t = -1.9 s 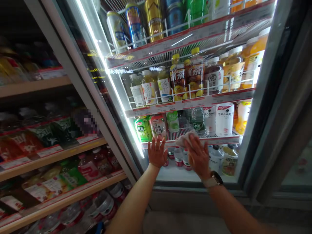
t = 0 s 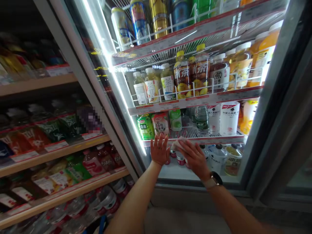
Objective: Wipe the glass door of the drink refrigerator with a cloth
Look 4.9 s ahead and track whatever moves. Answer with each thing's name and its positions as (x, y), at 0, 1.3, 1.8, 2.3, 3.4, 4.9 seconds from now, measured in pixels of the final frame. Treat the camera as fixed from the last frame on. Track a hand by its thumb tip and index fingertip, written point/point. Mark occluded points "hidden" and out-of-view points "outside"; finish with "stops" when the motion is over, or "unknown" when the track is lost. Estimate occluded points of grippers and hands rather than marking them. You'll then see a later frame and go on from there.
white wiping cloth: (180, 146) (186, 136) (177, 164) (190, 134) (187, 137) (175, 162)
right hand: (187, 154)/(177, 148) (189, 147)/(181, 138) (182, 169)/(173, 166) (192, 145)/(185, 136) (191, 149)/(184, 140) (179, 167)/(172, 165)

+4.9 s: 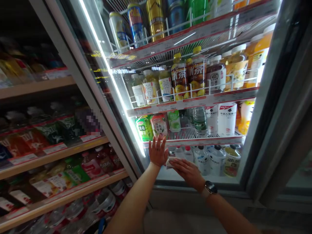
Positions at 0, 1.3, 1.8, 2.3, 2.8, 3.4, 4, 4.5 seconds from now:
white wiping cloth: (174, 163) (200, 140) (182, 132) (163, 164) (174, 127) (172, 168) (185, 138) (193, 136)
left hand: (167, 148)/(165, 138) (168, 149)/(165, 139) (152, 142)/(146, 132) (151, 144)/(146, 134) (152, 144)/(147, 134) (154, 146)/(148, 134) (153, 145)/(147, 134) (161, 142)/(153, 130)
right hand: (178, 169)/(170, 166) (203, 151)/(195, 143) (181, 145)/(177, 133) (165, 170)/(155, 167) (175, 141)/(168, 128) (176, 173)/(167, 171) (192, 147)/(182, 139) (199, 149)/(190, 140)

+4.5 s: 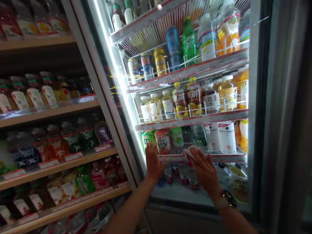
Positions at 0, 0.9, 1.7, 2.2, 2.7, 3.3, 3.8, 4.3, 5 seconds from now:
white wiping cloth: (192, 152) (182, 159) (198, 146) (217, 147) (201, 147) (221, 146) (216, 145) (182, 155) (218, 142)
left hand: (163, 156)/(157, 145) (174, 152)/(172, 142) (175, 152)/(172, 141) (174, 151)/(172, 141) (175, 151)/(173, 141) (174, 151)/(173, 142) (175, 151)/(173, 141) (175, 152)/(172, 141) (177, 156)/(172, 142)
right hand: (199, 166)/(189, 155) (187, 168)/(179, 159) (199, 158)/(195, 146) (212, 159)/(210, 147) (195, 158)/(197, 146) (212, 157)/(214, 145) (206, 155)/(211, 144) (186, 166)/(178, 156) (209, 154)/(213, 141)

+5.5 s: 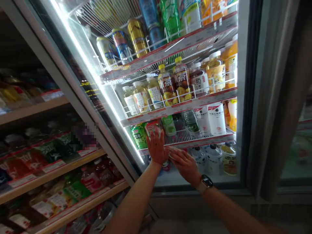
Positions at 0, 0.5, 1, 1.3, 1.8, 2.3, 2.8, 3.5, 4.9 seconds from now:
white wiping cloth: (175, 153) (203, 131) (179, 153) (180, 160) (191, 134) (178, 169) (201, 130) (176, 170) (191, 137)
left hand: (168, 145)/(162, 132) (167, 141)/(163, 132) (167, 142)/(163, 132) (170, 149)/(165, 139) (169, 152)/(165, 143) stops
right hand: (177, 161)/(168, 158) (203, 145)/(195, 136) (185, 160)/(175, 154) (185, 167)/(176, 164) (191, 146)/(186, 136) (182, 174)/(174, 171) (199, 143)/(195, 132) (183, 174)/(174, 171) (189, 148)/(185, 138)

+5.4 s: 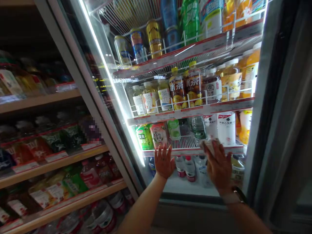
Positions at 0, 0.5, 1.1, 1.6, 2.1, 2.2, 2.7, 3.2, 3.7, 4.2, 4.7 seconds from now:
white wiping cloth: (210, 147) (235, 142) (208, 144) (224, 151) (186, 159) (202, 156) (259, 151) (182, 153) (182, 156) (184, 158) (180, 163)
left hand: (172, 158)/(170, 148) (173, 158)/(170, 147) (173, 158)/(170, 148) (174, 157)/(171, 147) (174, 157)/(171, 147) (173, 157)/(170, 147) (173, 156)/(170, 147) (173, 156)/(170, 147) (179, 166)/(180, 155) (184, 153)/(185, 141) (188, 167)/(188, 156)
right hand: (209, 158)/(205, 147) (217, 151)/(229, 141) (206, 156)/(205, 144) (210, 160)/(217, 150) (188, 168)/(183, 157) (200, 165)/(196, 154) (240, 158)/(254, 148) (177, 161)/(179, 152) (183, 173)/(187, 157) (196, 162)/(195, 148) (196, 155)/(197, 144)

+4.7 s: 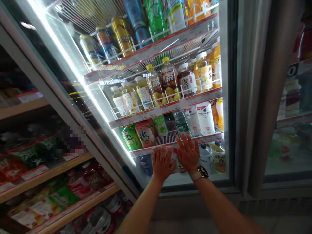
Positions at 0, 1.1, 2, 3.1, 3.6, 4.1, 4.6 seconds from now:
white wiping cloth: (165, 158) (135, 153) (120, 158) (132, 166) (124, 159) (134, 167) (120, 159)
left hand: (173, 160)/(171, 150) (142, 151)/(135, 142) (127, 156)/(113, 150) (140, 164)/(131, 158) (132, 157)/(122, 149) (142, 166)/(132, 162) (127, 157)/(115, 151)
right hand: (179, 148)/(177, 138) (180, 149)/(177, 140) (135, 152)/(120, 148) (135, 150)/(120, 144) (142, 159)/(133, 152) stops

